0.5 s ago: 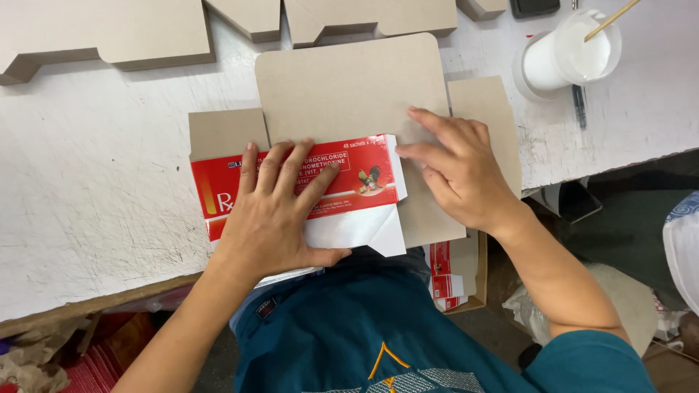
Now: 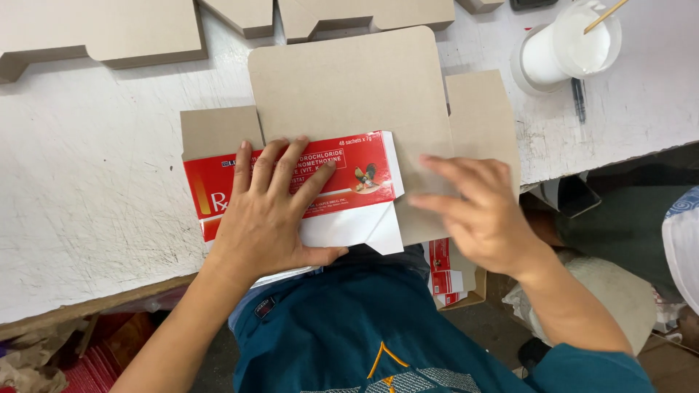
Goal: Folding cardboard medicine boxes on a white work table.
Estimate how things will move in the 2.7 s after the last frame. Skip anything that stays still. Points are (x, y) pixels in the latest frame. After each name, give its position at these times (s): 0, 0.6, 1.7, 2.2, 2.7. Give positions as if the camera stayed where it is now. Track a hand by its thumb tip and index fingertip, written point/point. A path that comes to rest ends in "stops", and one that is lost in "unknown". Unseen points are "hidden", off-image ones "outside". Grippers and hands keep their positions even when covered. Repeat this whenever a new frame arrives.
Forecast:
left hand: (348, 261)/(325, 170) (327, 240)/(309, 169) (343, 219)/(320, 163) (407, 212)/(396, 156) (407, 213)/(394, 158)
right hand: (452, 201)/(419, 192) (421, 171)/(432, 119) (403, 175)/(421, 119) (405, 75)/(386, 16) unknown

